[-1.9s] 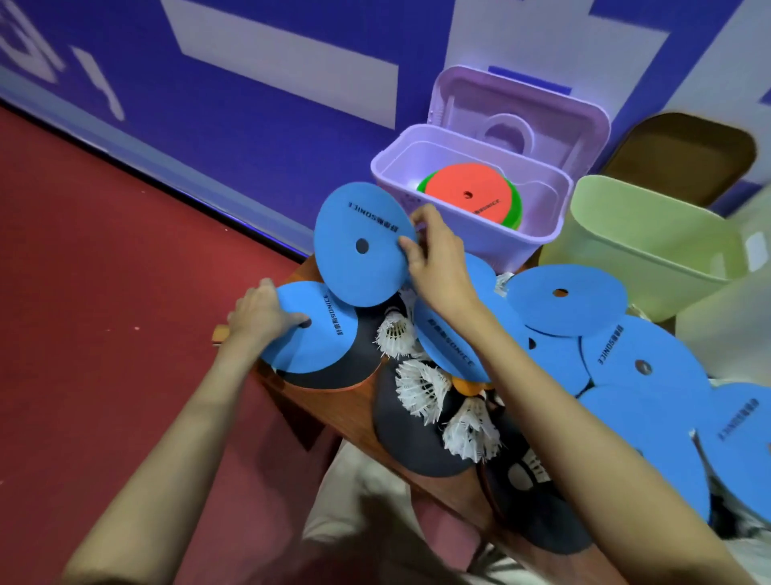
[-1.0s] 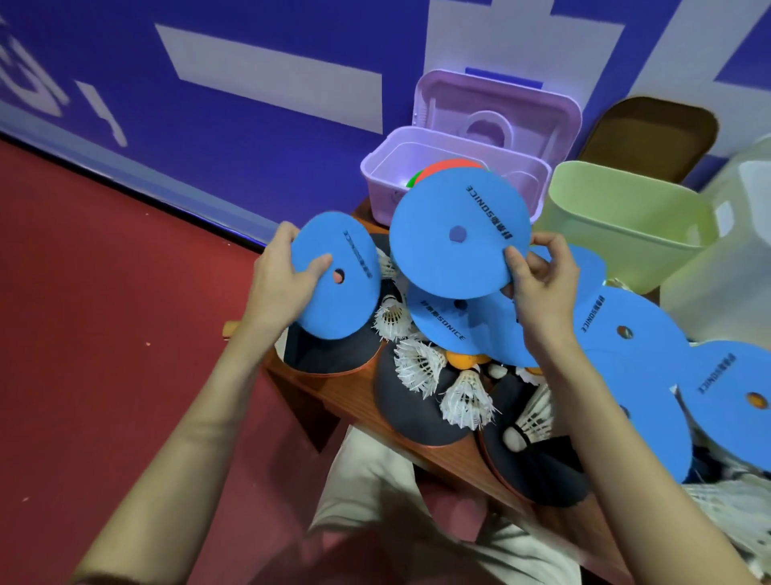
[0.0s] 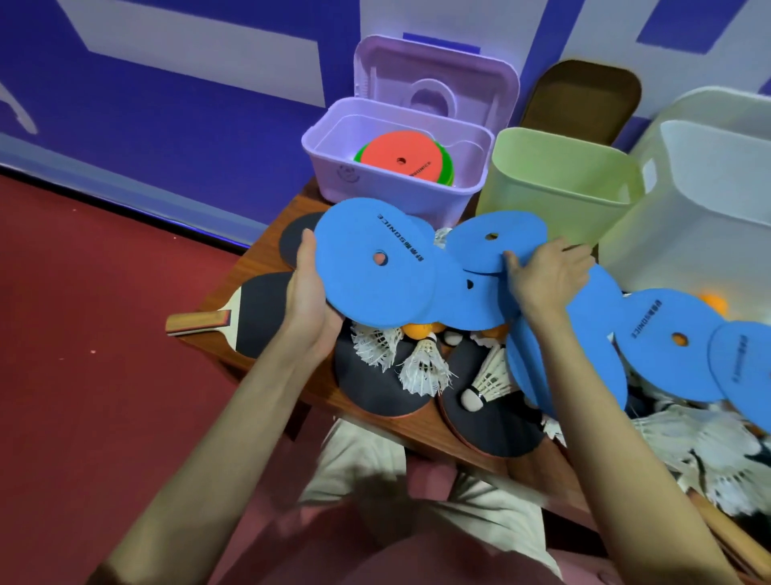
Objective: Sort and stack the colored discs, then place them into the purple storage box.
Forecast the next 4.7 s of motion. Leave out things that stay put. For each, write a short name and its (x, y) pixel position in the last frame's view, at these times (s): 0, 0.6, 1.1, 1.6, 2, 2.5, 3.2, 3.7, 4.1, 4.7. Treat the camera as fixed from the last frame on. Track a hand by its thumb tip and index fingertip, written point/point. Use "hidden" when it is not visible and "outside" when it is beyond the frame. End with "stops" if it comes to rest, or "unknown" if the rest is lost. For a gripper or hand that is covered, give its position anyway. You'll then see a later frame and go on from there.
blue disc: (376, 261) (365, 249) hidden hidden hidden hidden hidden hidden hidden hidden
blue disc: (494, 240) (475, 196) (367, 267) (335, 270) (318, 265) hidden hidden hidden hidden hidden
blue disc: (438, 296) (438, 296) (438, 296) (438, 296) (422, 266) (330, 259) (303, 244) (291, 242) (309, 253) hidden
blue disc: (422, 234) (422, 234) (422, 234) (422, 234) (422, 234) (422, 234) (383, 228) (390, 204) (391, 168) (385, 224)
left hand: (314, 231)/(351, 233) (311, 227)/(346, 224) (293, 239)/(342, 233) (272, 248)/(318, 236) (257, 243)/(297, 232) (270, 245)/(313, 233) (244, 228)/(294, 222) (229, 222)/(275, 218) (250, 236)/(286, 229) (312, 202)/(353, 201)
right hand: (512, 252)/(558, 253) (528, 232)/(537, 222) (409, 285)/(413, 290) (433, 275)/(467, 283) (471, 247)/(473, 233) (392, 250)/(391, 236) (417, 234)/(435, 252) (432, 204)/(436, 198) (445, 182)/(457, 174) (433, 229)/(443, 231)

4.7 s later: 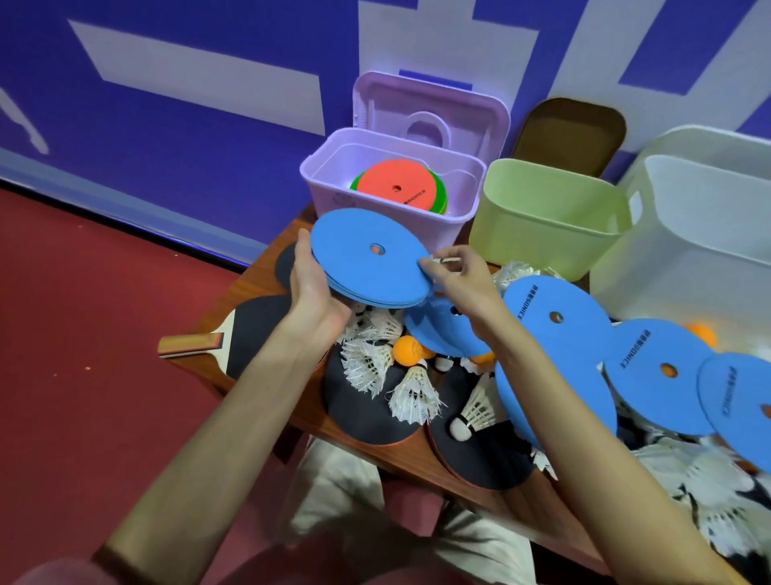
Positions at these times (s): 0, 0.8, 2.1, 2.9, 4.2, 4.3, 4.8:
blue disc: (373, 255) (406, 167) (400, 184) stops
blue disc: (447, 322) (447, 322) (460, 316) (483, 302) hidden hidden hidden
blue disc: (558, 316) (558, 316) (558, 316) (548, 310) (490, 304) (487, 311) (467, 320)
left hand: (305, 230)/(345, 229) (366, 164)/(361, 154) (429, 306)/(420, 271) (465, 292)/(468, 248) (443, 268)/(478, 269) (441, 276)/(475, 275) (423, 288)/(458, 284)
right hand: (422, 258)/(433, 259) (442, 169)/(444, 177) (531, 335)/(540, 314) (575, 323)/(596, 307) (552, 303)/(557, 278) (572, 325)/(576, 306) (561, 361)/(588, 361)

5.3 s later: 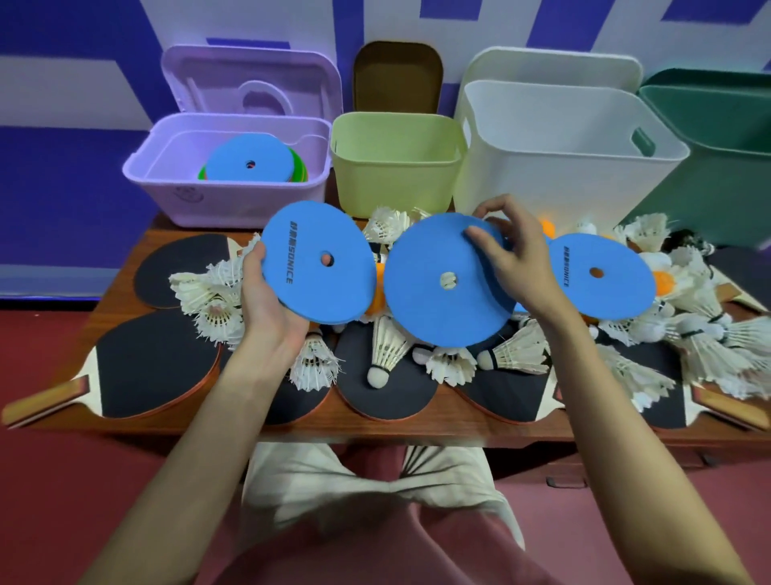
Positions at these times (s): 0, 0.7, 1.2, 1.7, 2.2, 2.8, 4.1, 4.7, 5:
blue disc: (449, 280) (403, 260) (452, 268) (453, 265) hidden hidden hidden hidden hidden
blue disc: (520, 265) (520, 265) (520, 265) (520, 265) (520, 265) (520, 270) (301, 194) (243, 147) (249, 155)
blue disc: (600, 275) (600, 275) (597, 273) (604, 263) (464, 266) (451, 260) hidden hidden hidden
left hand: (269, 244)/(300, 232) (354, 238)/(383, 233) (406, 240)/(432, 242) (407, 237)/(432, 238) (425, 237)/(442, 242) (410, 235)/(426, 240) (240, 170)/(261, 162) (210, 154)/(211, 157) (219, 143)/(218, 130)
right hand: (468, 226)/(476, 221) (444, 240)/(441, 228) (606, 295)/(664, 301) (642, 298)/(665, 288) (515, 274)/(521, 252) (554, 276)/(575, 281) (338, 174)/(348, 173) (279, 142)/(285, 149) (283, 148)/(282, 125)

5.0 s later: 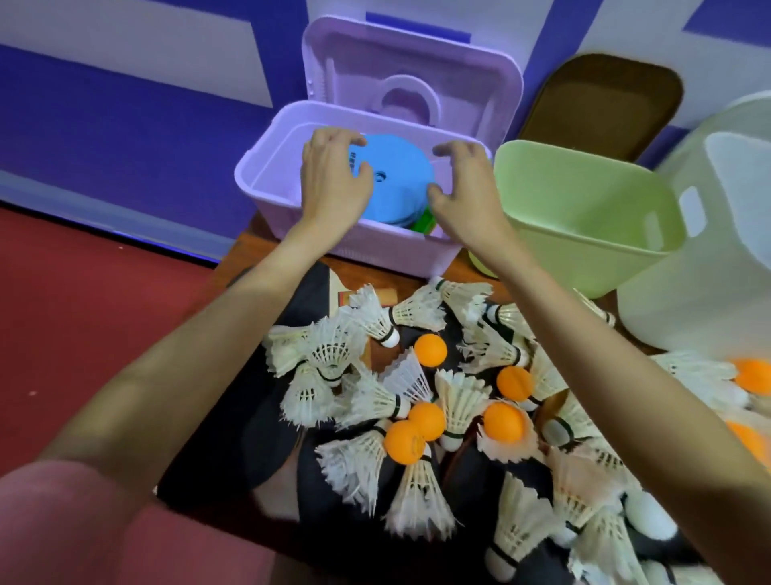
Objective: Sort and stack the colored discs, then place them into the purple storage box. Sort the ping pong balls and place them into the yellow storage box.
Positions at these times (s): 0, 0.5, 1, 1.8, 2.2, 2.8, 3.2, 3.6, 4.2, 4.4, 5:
orange ping pong ball: (404, 441) (404, 441) (411, 439) (518, 286) (563, 177) hidden hidden hidden hidden hidden hidden
orange ping pong ball: (504, 422) (504, 422) (501, 421) (594, 293) (617, 210) hidden hidden hidden hidden hidden hidden
orange ping pong ball: (430, 350) (430, 350) (430, 350) (430, 350) (430, 350) (430, 350) (430, 350) (435, 349) (544, 214) (561, 194) hidden
orange ping pong ball: (514, 382) (514, 382) (514, 382) (514, 382) (514, 382) (514, 382) (514, 382) (515, 381) (642, 242) (641, 215) hidden
left hand: (356, 165)/(357, 144) (452, 368)/(457, 353) (428, 482)/(441, 422) (537, 311)/(535, 267) (565, 181)/(568, 160) (540, 233)/(548, 227) (447, 347)/(449, 328) (447, 362)/(440, 332) (548, 229)/(547, 196) (565, 206)/(564, 176) (501, 354)/(502, 345)
right hand: (436, 188)/(439, 154) (508, 347)/(499, 323) (508, 444)/(506, 408) (593, 310)/(612, 284) (615, 216)/(630, 192) (582, 266)/(588, 238) (517, 375)/(519, 358) (516, 390)/(521, 364) (634, 251)/(654, 234) (638, 217)/(659, 205) (575, 345)/(574, 317)

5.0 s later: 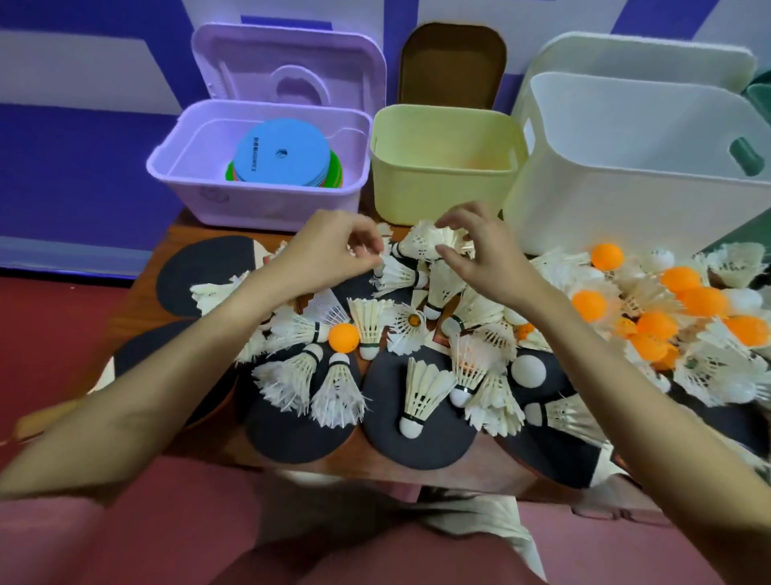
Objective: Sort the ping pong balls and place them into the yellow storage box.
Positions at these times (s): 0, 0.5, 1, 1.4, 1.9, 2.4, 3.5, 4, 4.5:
orange ping pong ball: (343, 338) (353, 333) (375, 302) (433, 190) hidden hidden hidden hidden hidden
white ping pong ball: (522, 309) (524, 308) (520, 263) (516, 223) hidden hidden hidden hidden hidden
white ping pong ball: (528, 370) (528, 370) (528, 370) (528, 370) (528, 370) (528, 370) (444, 139) hidden hidden
orange ping pong ball: (588, 305) (588, 305) (588, 305) (588, 305) (588, 305) (588, 305) (538, 168) hidden hidden
left hand: (379, 260)/(379, 253) (368, 346)/(350, 325) (389, 315)/(385, 285) (447, 197)/(436, 172) (444, 159)/(438, 136) (542, 323)/(548, 309) (455, 149)/(445, 115) (459, 147)/(455, 136) (531, 319)/(540, 310)
right hand: (438, 244)/(436, 225) (510, 317)/(515, 289) (529, 308)/(528, 287) (512, 227)/(520, 204) (490, 150)/(495, 128) (601, 270)/(597, 257) (529, 175)/(546, 157) (509, 149)/(516, 132) (591, 278)/(587, 265)

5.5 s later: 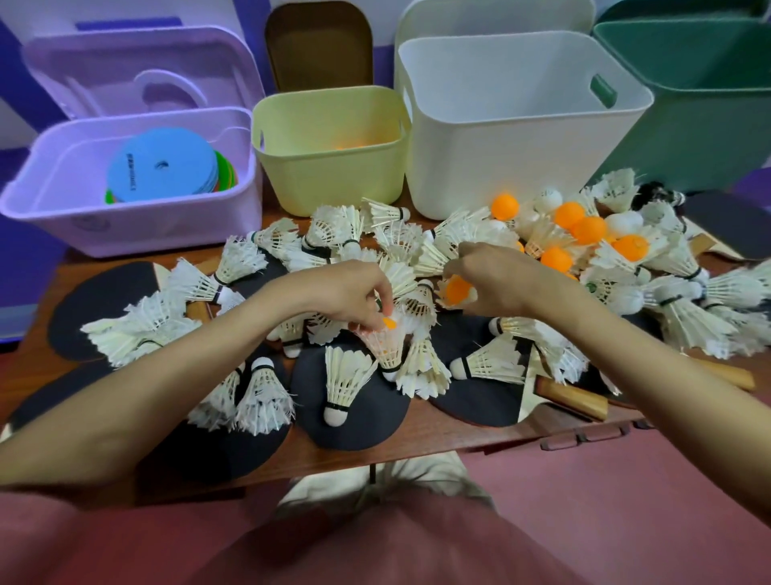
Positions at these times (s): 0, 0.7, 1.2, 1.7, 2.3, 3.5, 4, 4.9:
orange ping pong ball: (388, 322) (387, 289) (360, 219) (304, 119) hidden hidden hidden hidden
orange ping pong ball: (455, 289) (452, 292) (450, 266) (367, 107) hidden hidden hidden hidden
orange ping pong ball: (505, 206) (505, 206) (505, 206) (505, 206) (505, 206) (471, 151) (310, 113) hidden
orange ping pong ball: (555, 258) (555, 258) (555, 258) (555, 258) (555, 258) (532, 167) (369, 95) hidden
left hand: (385, 326)/(391, 317) (394, 298)/(387, 276) (372, 229)/(357, 207) (313, 127)/(298, 106) (445, 152)/(448, 148) (474, 164)/(472, 136) (320, 117)/(306, 97) (482, 195)/(488, 187)
right hand: (458, 301)/(450, 277) (468, 301)/(455, 268) (447, 270)/(454, 249) (366, 112)/(377, 96) (524, 161)/(523, 147) (525, 173)/(531, 154) (369, 110)/(364, 86) (550, 194)/(570, 190)

